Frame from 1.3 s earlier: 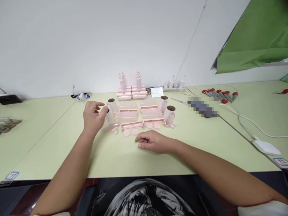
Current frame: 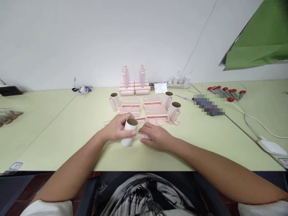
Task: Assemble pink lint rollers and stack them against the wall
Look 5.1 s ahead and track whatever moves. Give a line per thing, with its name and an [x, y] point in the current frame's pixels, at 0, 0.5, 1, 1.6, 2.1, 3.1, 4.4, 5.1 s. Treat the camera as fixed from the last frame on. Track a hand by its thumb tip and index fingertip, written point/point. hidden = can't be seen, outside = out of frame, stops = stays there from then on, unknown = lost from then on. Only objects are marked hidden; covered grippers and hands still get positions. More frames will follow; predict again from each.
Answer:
white adhesive paper roll: [129, 133] [129, 134] [129, 135] [135, 136] [136, 133] [138, 131] [154, 123] [153, 124]
round pink end cap: [144, 136] [147, 137] [147, 129] [146, 128] [143, 127] [134, 119] hidden hidden
left hand: [137, 133]/[133, 126] [139, 139]/[139, 131] [140, 139]/[138, 132] [146, 142]/[143, 134] [146, 137]/[147, 127] [140, 122]/[131, 115] [131, 128]/[129, 131] [136, 127]/[135, 129]
right hand: [143, 139]/[139, 133] [147, 140]/[142, 135] [144, 130]/[142, 125] [142, 134]/[142, 123] [143, 135]/[142, 123] [146, 131]/[142, 116] [144, 131]/[145, 121] [145, 132]/[144, 121]

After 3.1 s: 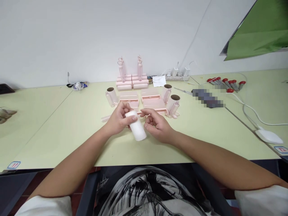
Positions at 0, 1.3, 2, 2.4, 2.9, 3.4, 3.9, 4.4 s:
white adhesive paper roll: [136, 126] [152, 117] [151, 119] [149, 120] [140, 130] [139, 129] [140, 127] [140, 126]
round pink end cap: hidden hidden [135, 119] [135, 114] [132, 112] [134, 114] stops
left hand: [138, 116]/[129, 110] [130, 124]/[128, 126] [134, 122]/[134, 124] [135, 118]/[131, 119] [131, 110]/[134, 107] [133, 116]/[129, 115] [134, 120]/[132, 117] [133, 119]/[133, 116]
right hand: [144, 125]/[140, 111] [143, 126]/[143, 116] [144, 126]/[142, 116] [143, 128]/[143, 121] [140, 144]/[141, 135] [138, 145]/[141, 136] [138, 142]/[141, 133] [138, 141]/[141, 132]

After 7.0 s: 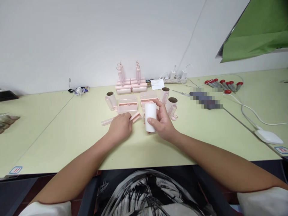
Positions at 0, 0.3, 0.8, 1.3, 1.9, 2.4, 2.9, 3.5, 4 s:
white adhesive paper roll: [151, 118] [148, 118] [143, 120] [148, 116] [151, 115] [149, 116] [147, 120] [146, 122] [135, 139]
pink roller housing: [135, 118] [132, 120] [138, 121] [144, 117] [145, 116] [145, 118] [145, 126] [144, 128] [131, 142]
left hand: [131, 120]/[130, 121] [133, 119]/[134, 115] [135, 113]/[134, 119] [140, 107]/[141, 112] [141, 105]/[141, 109] [143, 106]/[143, 108] [144, 110]/[146, 112] [144, 111]/[140, 117] [132, 98]/[130, 109]
right hand: [146, 119]/[152, 101] [145, 116]/[149, 107] [141, 117]/[145, 110] [146, 111]/[149, 106] [147, 112]/[152, 104] [146, 121]/[149, 102] [147, 127]/[141, 109] [147, 129]/[137, 113] [140, 151]/[127, 127]

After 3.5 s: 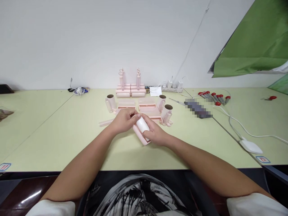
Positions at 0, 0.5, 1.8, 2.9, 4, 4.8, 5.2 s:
white adhesive paper roll: [143, 126] [131, 142] [145, 123] [149, 121] [154, 118] [153, 118] [156, 117]
pink roller housing: [141, 131] [128, 144] [141, 126] [144, 122] [147, 120] [147, 119] [149, 117]
translucent pink handle: [106, 122] [106, 122] [106, 122] [106, 122] [133, 119] [134, 119] [136, 118]
left hand: [142, 115]/[138, 121] [131, 102]/[129, 112] [120, 98]/[121, 105] [117, 113]/[115, 112] [138, 123]/[139, 124] [139, 122]/[140, 121] [139, 123]/[140, 116]
right hand: [143, 133]/[135, 116] [135, 154]/[124, 130] [142, 130]/[144, 108] [145, 125]/[148, 106] [149, 122]/[153, 104] [148, 120]/[153, 104] [151, 117]/[157, 102]

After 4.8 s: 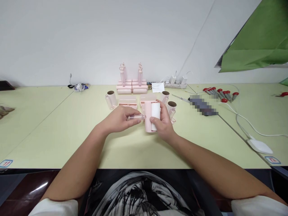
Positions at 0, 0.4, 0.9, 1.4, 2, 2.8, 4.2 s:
white adhesive paper roll: [156, 116] [159, 114] [159, 115] [154, 117] [160, 114] [169, 110] [203, 114]
pink roller housing: [149, 117] [151, 115] [151, 115] [147, 118] [152, 117] [160, 114] [190, 118]
translucent pink handle: [135, 118] [138, 116] [138, 116] [135, 118] [137, 117] [144, 120] [166, 120]
pink hanging loop cap: [113, 125] [113, 125] [113, 125] [113, 125] [113, 125] [113, 125] [145, 124]
left hand: [141, 120]/[142, 119] [141, 121]/[142, 113] [140, 121]/[142, 115] [141, 122]/[142, 119] [145, 118]/[142, 118] [123, 103]/[118, 107] [150, 126]/[144, 134]

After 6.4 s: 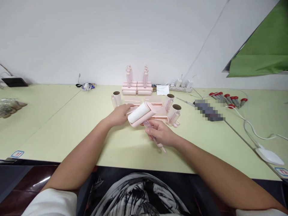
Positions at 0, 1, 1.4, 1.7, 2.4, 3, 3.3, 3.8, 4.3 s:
white adhesive paper roll: [139, 113] [138, 116] [142, 115] [142, 114] [135, 110] [131, 109] [134, 115] [128, 106] [135, 130]
pink roller housing: [144, 118] [142, 121] [143, 120] [143, 119] [136, 107] [134, 105] [137, 110] [130, 100] [141, 129]
translucent pink handle: [153, 133] [153, 136] [153, 134] [153, 134] [140, 117] [129, 93] [137, 99] [126, 86] [151, 119]
pink hanging loop cap: [162, 148] [165, 150] [166, 149] [163, 147] [145, 127] [127, 77] [140, 85] [125, 68] [164, 114]
translucent roller cover: [131, 111] [137, 109] [141, 113] [140, 112] [135, 112] [131, 111] [134, 117] [128, 108] [134, 131]
left hand: [134, 113]/[135, 107] [136, 109]/[139, 105] [141, 113]/[144, 106] [143, 116]/[144, 106] [131, 112]/[131, 102] [125, 99]/[125, 100] [129, 102]/[129, 102] [121, 96]/[121, 97] [140, 113]/[136, 119]
right hand: [144, 130]/[142, 128] [144, 130]/[143, 132] [145, 126]/[142, 129] [144, 124]/[142, 128] [145, 122]/[139, 127] [140, 131]/[136, 130] [140, 131]/[136, 130] [140, 132]/[137, 131] [148, 124]/[147, 118]

